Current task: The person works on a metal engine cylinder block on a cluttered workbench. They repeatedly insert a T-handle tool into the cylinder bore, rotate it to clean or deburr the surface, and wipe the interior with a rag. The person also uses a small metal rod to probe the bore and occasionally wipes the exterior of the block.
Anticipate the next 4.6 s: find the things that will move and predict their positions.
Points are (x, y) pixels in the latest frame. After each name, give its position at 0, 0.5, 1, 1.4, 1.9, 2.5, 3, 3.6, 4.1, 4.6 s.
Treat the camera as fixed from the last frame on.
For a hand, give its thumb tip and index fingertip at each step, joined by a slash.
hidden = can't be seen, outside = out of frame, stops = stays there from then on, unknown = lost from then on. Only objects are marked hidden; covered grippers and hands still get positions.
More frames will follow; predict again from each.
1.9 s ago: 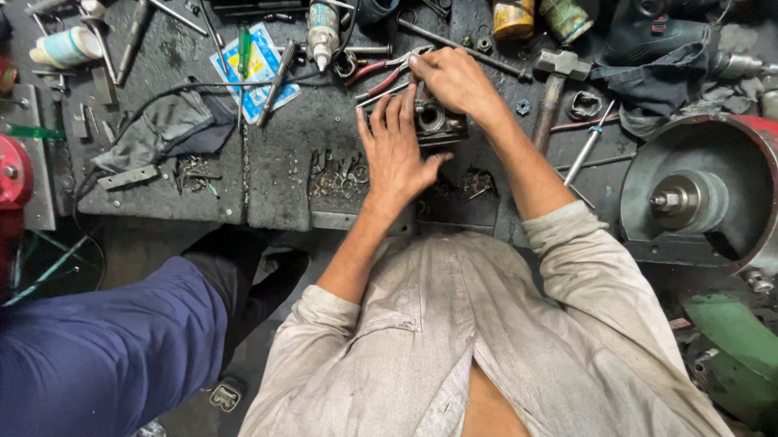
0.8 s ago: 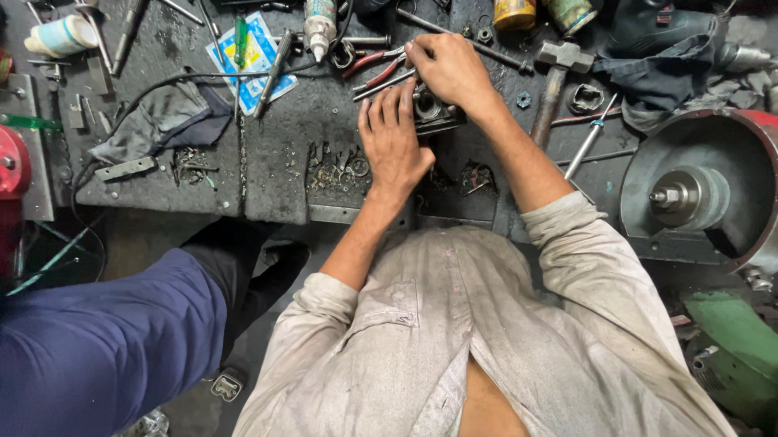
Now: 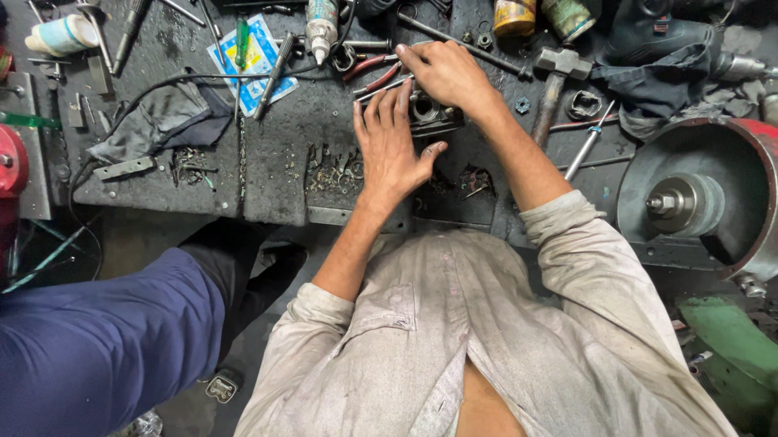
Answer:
metal engine cylinder block: (430, 109) (417, 144) (389, 157) (389, 157) (386, 156) (369, 152) (365, 152) (372, 147) (365, 146) (428, 176)
small metal valve rod: hidden hidden hidden hidden hidden hidden hidden (496, 1) (480, 169) (527, 134)
left hand: (446, 148)/(405, 82) (432, 183)/(408, 131) (395, 214)/(392, 148) (389, 208)/(392, 150) (389, 208)/(390, 165) (376, 198)/(344, 179) (381, 197)/(358, 179) (374, 199)/(344, 180) (341, 187)/(329, 170) (370, 197)/(416, 182)
right hand: (399, 51)/(408, 61) (454, 116)/(446, 103) (421, 144)/(421, 120) (420, 140)/(423, 118) (419, 134)/(425, 115) (404, 146)/(415, 125) (374, 167)/(369, 155) outside (479, 173)/(476, 161) (524, 136)/(526, 130)

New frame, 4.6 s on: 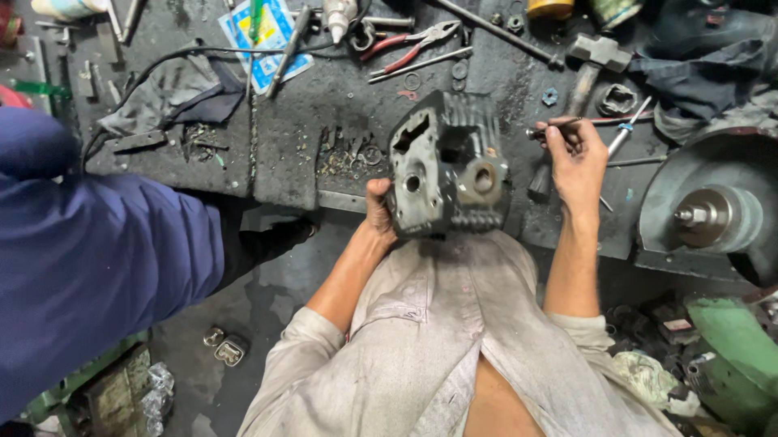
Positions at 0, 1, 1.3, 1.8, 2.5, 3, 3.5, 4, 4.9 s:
metal engine cylinder block: (445, 165) (473, 208) (483, 211) (493, 216) (486, 201) (484, 198) (483, 191) (504, 196) (492, 183)
small metal valve rod: (554, 126) (531, 82) (532, 91) stops
left hand: (384, 183)/(432, 170) (384, 214)/(426, 164) (396, 216)/(441, 172) (414, 225)/(438, 159) (415, 186)/(440, 170) (420, 182)/(445, 189) (424, 179)/(454, 195) (443, 200)/(443, 189) (442, 173)/(451, 184)
right hand: (551, 129)/(553, 122) (532, 95)/(546, 74) (547, 135)/(551, 107) (575, 196)/(550, 138) (560, 186)/(555, 136) (553, 177)/(551, 139) (548, 165)/(544, 139) (558, 177)/(548, 144) (553, 159)/(538, 144)

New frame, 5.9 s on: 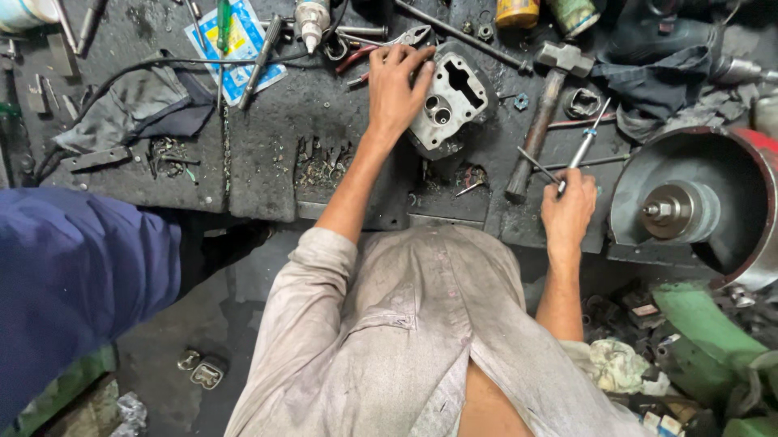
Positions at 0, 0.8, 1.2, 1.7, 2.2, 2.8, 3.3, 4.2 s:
metal engine cylinder block: (447, 100) (450, 119) (451, 111) (451, 101) (444, 81) (451, 110) (449, 102) (445, 107)
T-handle tool with blue cutter: (579, 155) (473, 170) (449, 151) (438, 109) (443, 118) (441, 105) (433, 111) (424, 90)
left hand: (429, 67)/(430, 50) (444, 79)/(444, 65) (443, 73)/(443, 62) (441, 71)/(441, 63) (439, 69)/(440, 58) (447, 82)/(447, 73) (441, 80)/(440, 71) (437, 84)/(436, 74)
right hand: (554, 185)/(562, 178) (472, 173)/(474, 152) (457, 166)/(454, 137) (461, 143)/(460, 135) (453, 172)/(450, 149) (506, 107)/(537, 74) (455, 167)/(438, 139) (480, 141)/(484, 93)

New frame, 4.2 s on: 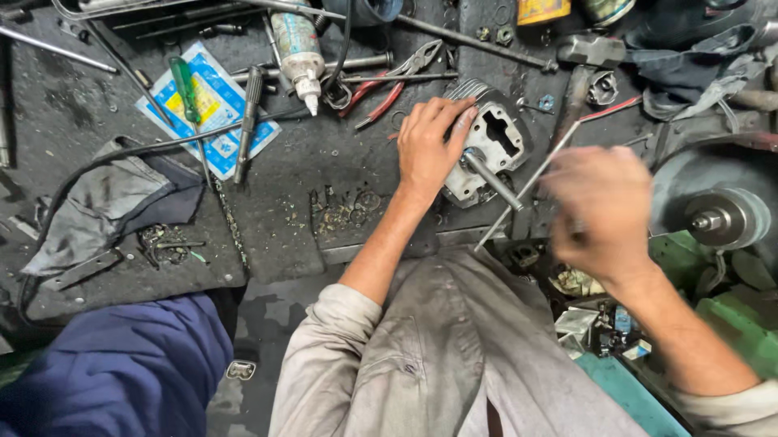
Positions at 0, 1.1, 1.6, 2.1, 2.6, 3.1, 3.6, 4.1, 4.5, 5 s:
metal engine cylinder block: (486, 142) (486, 147) (482, 122) (485, 147) (484, 132) (484, 146) (478, 128) (484, 147) (476, 135) (486, 133)
T-handle tool with blue cutter: (496, 183) (497, 189) (483, 177) (495, 189) (479, 179) (493, 187) (475, 178) (495, 189) (474, 178) (504, 174)
right hand: (555, 213)/(562, 168) (544, 221)/(538, 178) (473, 199)/(468, 177) (564, 204)/(572, 161) (478, 191)/(482, 178) (553, 206)/(573, 150) (476, 198)/(474, 167) (554, 195)/(580, 146) (483, 213)/(476, 180) (520, 167)/(506, 154)

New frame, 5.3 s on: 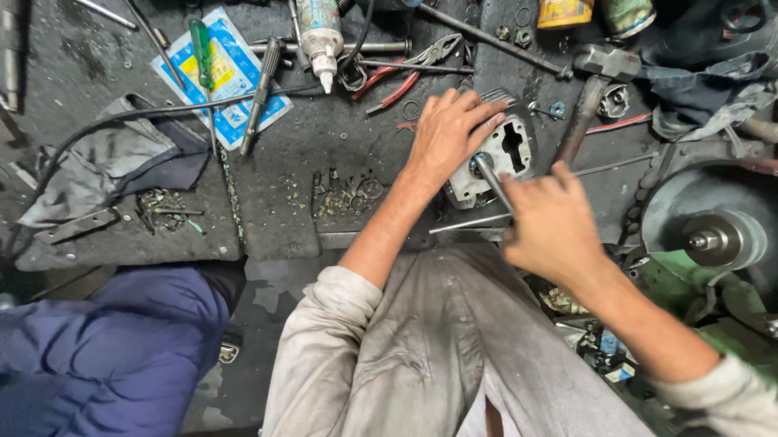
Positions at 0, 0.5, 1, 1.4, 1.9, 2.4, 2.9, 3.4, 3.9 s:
metal engine cylinder block: (494, 151) (500, 133) (503, 144) (500, 139) (502, 133) (505, 141) (495, 109) (488, 147) (485, 114)
T-handle tool with blue cutter: (496, 188) (496, 179) (505, 190) (487, 174) (506, 189) (489, 177) (507, 173) (496, 191) (475, 153)
left hand: (501, 122)/(504, 102) (498, 117)/(487, 109) (500, 123)/(487, 115) (489, 124)/(479, 113) (489, 119)/(480, 109) (489, 119)/(480, 112) (482, 106)/(472, 96) (484, 117)/(470, 113) (461, 94)/(451, 93)
right hand: (513, 220)/(512, 161) (487, 196)/(495, 169) (573, 206)/(609, 164) (484, 205)/(489, 174) (509, 189)/(499, 179) (490, 218)/(498, 168) (505, 176)/(499, 167) (531, 220)/(526, 165) (486, 190)/(475, 148)

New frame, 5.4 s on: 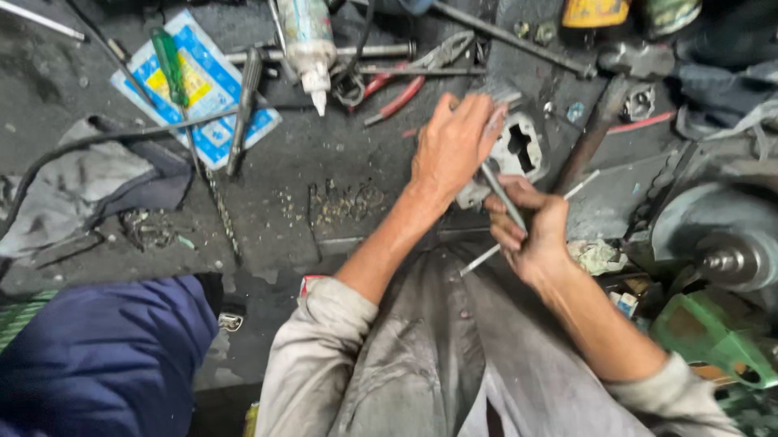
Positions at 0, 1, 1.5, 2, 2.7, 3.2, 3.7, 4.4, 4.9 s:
metal engine cylinder block: (506, 143) (508, 131) (499, 173) (500, 141) (501, 157) (493, 144) (494, 166) (489, 165) (485, 152)
T-handle tool with blue cutter: (506, 200) (509, 183) (498, 215) (498, 189) (487, 189) (500, 201) (557, 299) (612, 239) (617, 242)
left hand: (503, 117)/(484, 118) (494, 112)/(481, 108) (499, 138)/(482, 131) (505, 126)/(487, 117) (496, 122)/(479, 116) (500, 123)/(484, 114) (501, 117)/(480, 102) (494, 119)/(476, 101) (451, 119)/(431, 96)
right hand: (504, 193)/(497, 184) (509, 193)/(504, 177) (528, 266)/(521, 217) (503, 205)/(501, 177) (493, 236)/(486, 199) (505, 194)/(502, 199) (600, 336)/(578, 334) (585, 248)/(604, 230) (565, 154)/(593, 131)

